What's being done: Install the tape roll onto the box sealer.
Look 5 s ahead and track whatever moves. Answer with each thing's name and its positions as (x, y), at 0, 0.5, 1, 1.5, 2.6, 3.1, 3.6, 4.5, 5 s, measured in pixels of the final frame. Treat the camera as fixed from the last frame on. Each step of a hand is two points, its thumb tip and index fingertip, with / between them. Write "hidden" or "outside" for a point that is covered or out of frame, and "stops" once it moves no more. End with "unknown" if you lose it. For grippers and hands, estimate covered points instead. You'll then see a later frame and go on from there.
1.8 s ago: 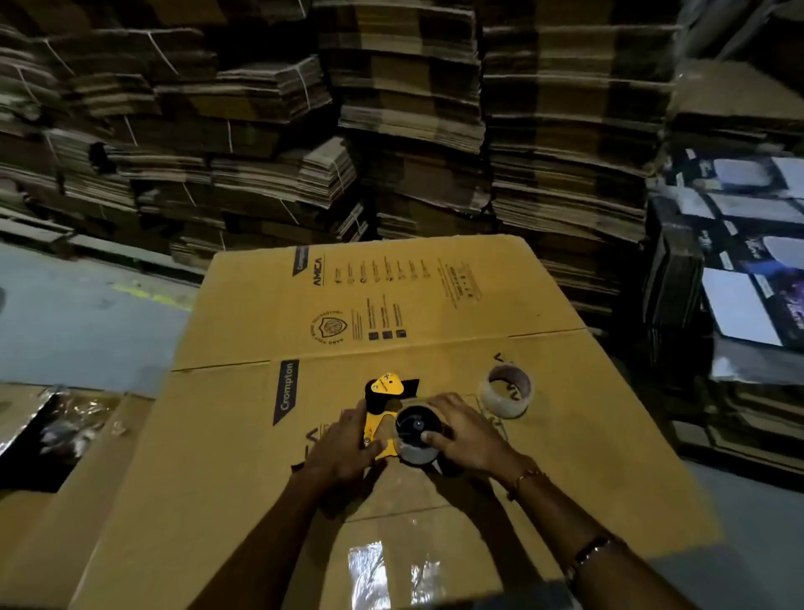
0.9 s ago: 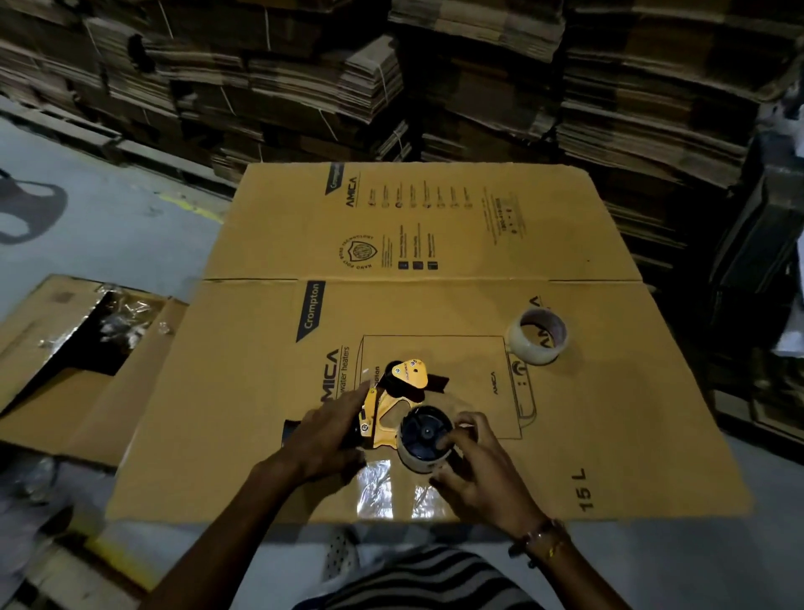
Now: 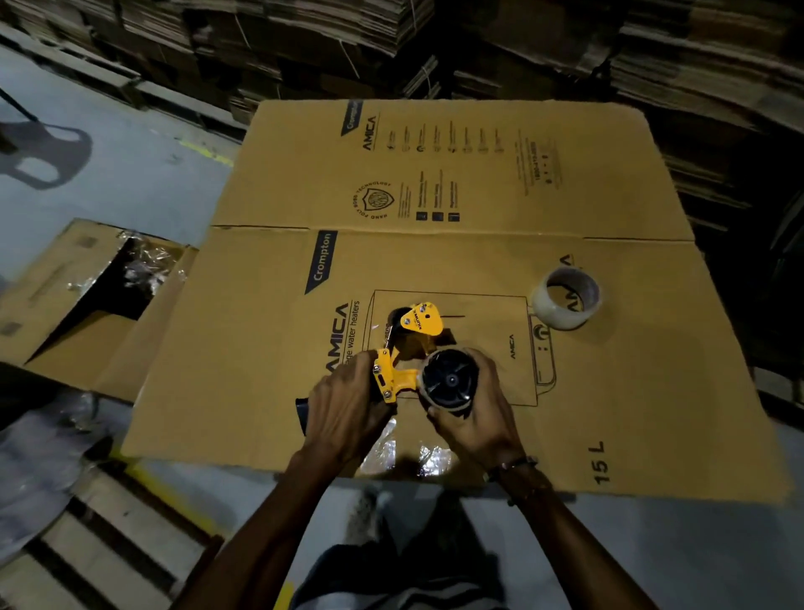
yellow and black tape dispenser: (402, 358) (403, 337) (400, 364) (402, 401) (394, 372) (384, 377) (390, 379) (402, 372) (404, 404)
nearly empty white tape roll: (448, 381) (460, 350) (464, 360) (463, 407) (442, 390) (437, 404) (438, 412) (442, 409) (444, 423)
left hand: (390, 404)/(370, 363) (410, 383)/(375, 343) (414, 395)/(398, 362) (408, 436)/(396, 390) (384, 408)/(367, 390) (386, 390)/(359, 362) (397, 390)/(370, 355) (394, 395)/(393, 333) (426, 454)/(420, 414)
right hand: (430, 411)/(458, 350) (431, 378)/(480, 321) (464, 360)/(465, 319) (466, 429)/(478, 355) (430, 407)/(459, 371) (424, 420)/(448, 392) (413, 433)/(446, 384) (414, 435)/(474, 358) (413, 447)/(453, 384)

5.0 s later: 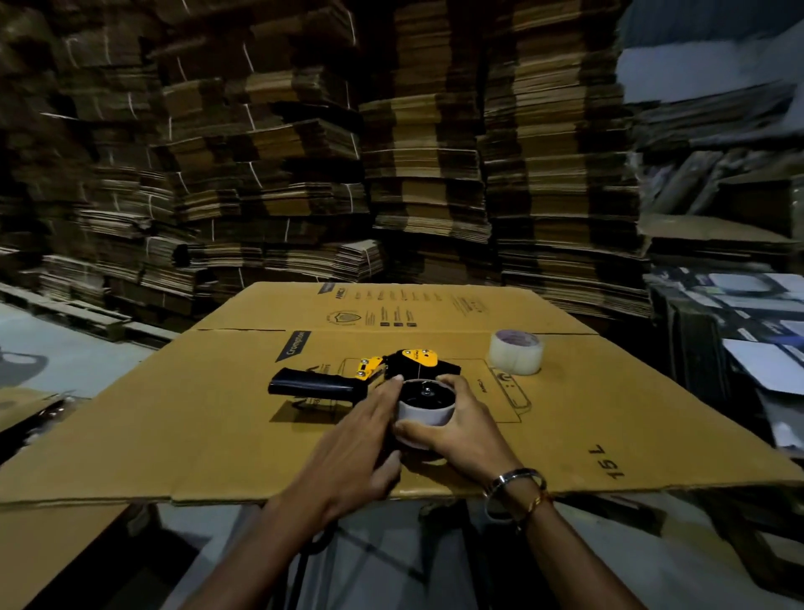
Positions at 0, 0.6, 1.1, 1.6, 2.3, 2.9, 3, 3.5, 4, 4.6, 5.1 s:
nearly empty white tape roll: (426, 409) (409, 413) (403, 410) (405, 404) (405, 407) (409, 405) (409, 405) (410, 401) (412, 404) (407, 408) (402, 410)
left hand: (411, 447)/(401, 365) (421, 461)/(388, 365) (422, 459)/(386, 364) (414, 446)/(390, 370) (418, 453)/(391, 386) (424, 449)/(399, 382) (425, 449)/(398, 382) (424, 450)/(397, 383) (409, 444)/(396, 400) (411, 445)/(390, 403) (413, 449)/(390, 397)
right hand: (395, 428)/(430, 375) (395, 447)/(418, 381) (379, 438)/(403, 382) (378, 428)/(407, 379) (375, 430)/(412, 379) (383, 420)/(411, 378) (383, 418)/(410, 378) (383, 421)/(417, 372) (387, 425)/(422, 377) (381, 437)/(413, 377) (377, 444)/(406, 374)

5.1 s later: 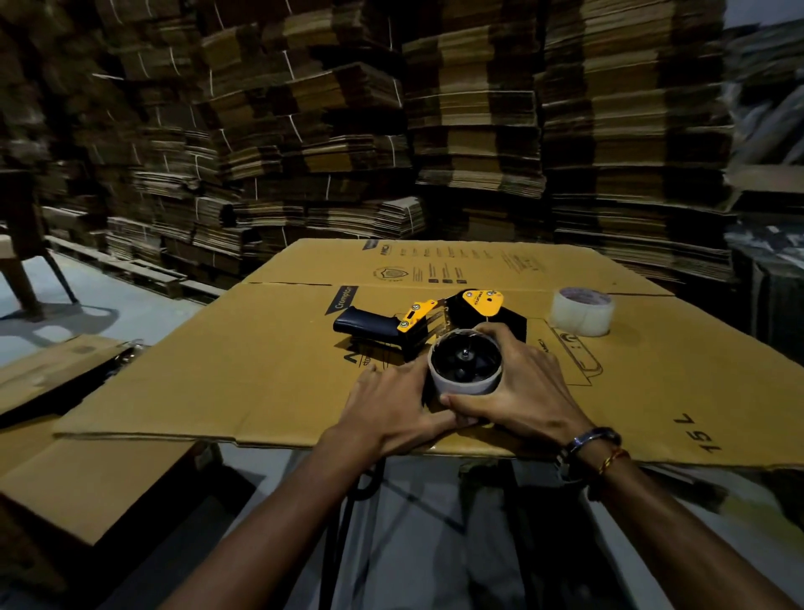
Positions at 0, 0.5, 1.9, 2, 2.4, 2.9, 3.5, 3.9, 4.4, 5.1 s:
yellow and black tape dispenser: (427, 326) (424, 323) (427, 319) (426, 315) (429, 310) (430, 325) (425, 323) (428, 323) (437, 320) (436, 316)
left hand: (478, 406)/(449, 352) (477, 409)/(445, 348) (470, 404)/(441, 336) (473, 401)/(440, 336) (477, 393)/(443, 340) (476, 412)/(447, 335) (469, 408)/(444, 334) (470, 407)/(446, 345) (478, 404)/(444, 341) (473, 405)/(441, 326)
right hand: (439, 398)/(468, 328) (438, 394)/(464, 324) (426, 395)/(457, 324) (425, 390)/(456, 319) (436, 371)/(453, 320) (431, 401)/(464, 329) (428, 399)/(460, 328) (434, 392)/(460, 327) (431, 398)/(474, 312) (428, 391)/(459, 317)

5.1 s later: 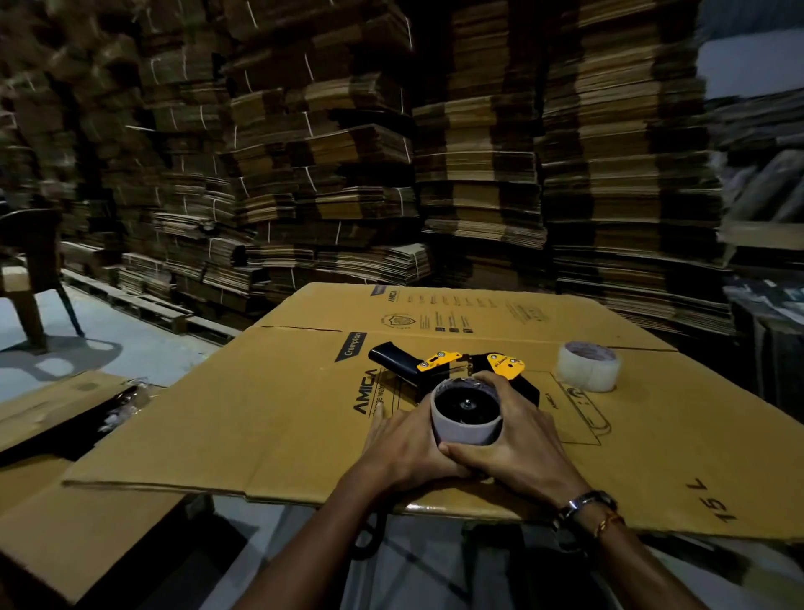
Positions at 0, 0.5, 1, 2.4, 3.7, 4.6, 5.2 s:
yellow and black tape dispenser: (446, 371) (455, 370) (452, 371) (458, 368) stops
nearly empty white tape roll: (466, 411) (471, 410) (467, 411) (474, 408) (475, 407) (483, 400) (489, 398)
left hand: (483, 464)/(450, 380) (486, 464)/(462, 385) (479, 467)/(453, 386) (487, 458)/(458, 393) (496, 464)/(469, 393) (496, 446)/(463, 390) (503, 448)/(470, 396)
right hand: (439, 449)/(468, 373) (444, 438)/(468, 373) (440, 444)/(469, 372) (444, 435)/(477, 373) (449, 436)/(473, 369) (450, 427)/(496, 362) (459, 422)/(496, 364)

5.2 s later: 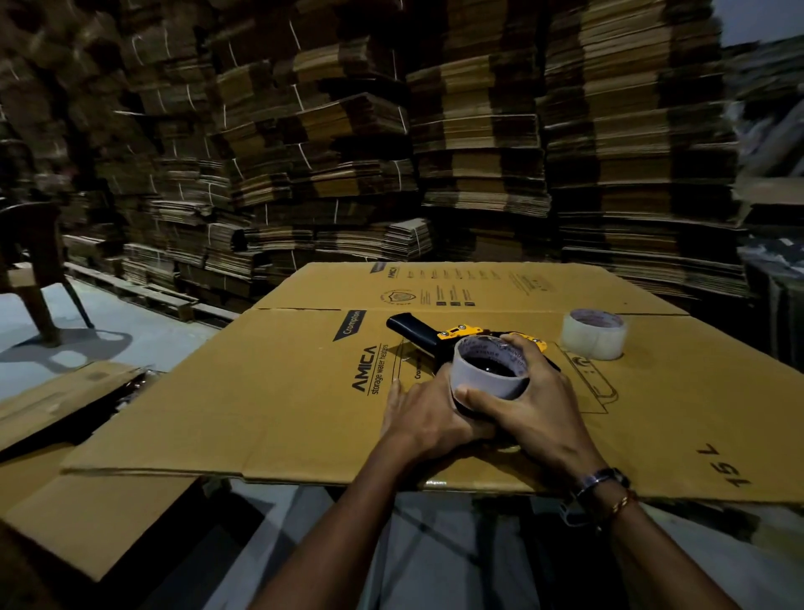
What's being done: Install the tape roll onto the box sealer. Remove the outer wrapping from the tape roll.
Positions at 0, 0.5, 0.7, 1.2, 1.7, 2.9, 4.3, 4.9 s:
yellow and black tape dispenser: (459, 338) (463, 337) (461, 336) (456, 336) (463, 349) (430, 329) stops
nearly empty white tape roll: (490, 370) (491, 368) (488, 368) (483, 369) (530, 343) (642, 399) stops
full clear tape roll: (593, 333) (593, 333) (593, 333) (593, 333) (593, 333) (593, 333) (589, 319) (535, 359)
left hand: (506, 421)/(471, 369) (507, 418)/(470, 371) (504, 417)/(468, 370) (497, 412)/(465, 361) (506, 414)/(469, 366) (580, 349)/(578, 348) (583, 318)/(557, 281) (514, 352)/(507, 324)
right hand: (459, 395)/(497, 335) (461, 393)/(499, 332) (456, 396)/(494, 333) (450, 400)/(494, 329) (491, 371)/(536, 307) (617, 348)/(642, 328) (607, 322)/(617, 273) (545, 363)/(575, 298)

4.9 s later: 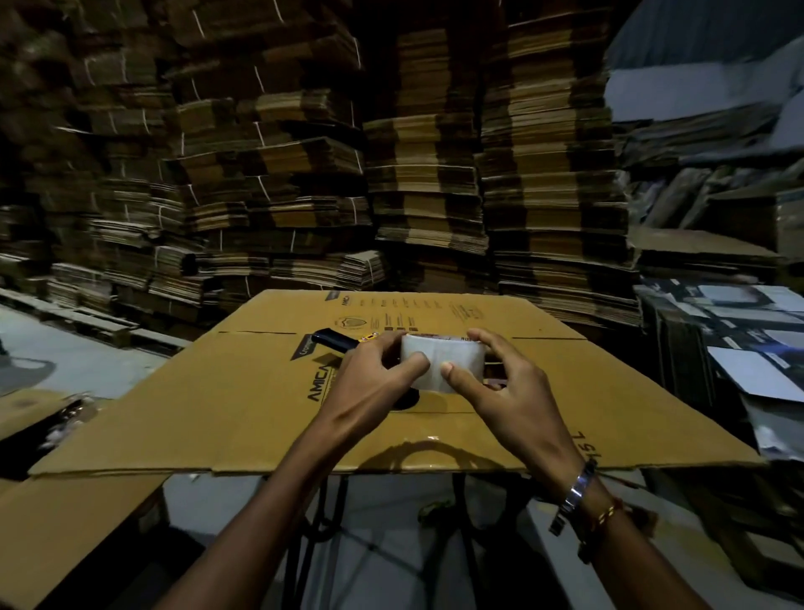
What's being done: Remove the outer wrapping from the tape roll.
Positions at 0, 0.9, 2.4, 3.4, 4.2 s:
full clear tape roll: (442, 363) (443, 368) (420, 392) (405, 410) (402, 409)
left hand: (425, 357)/(426, 340) (439, 370)/(407, 329) (412, 392)/(406, 365) (392, 384)/(416, 379) (387, 386)/(412, 384)
right hand: (446, 365)/(472, 322) (448, 370)/(471, 336) (453, 409)/(440, 358) (449, 397)/(437, 375) (441, 411)/(436, 372)

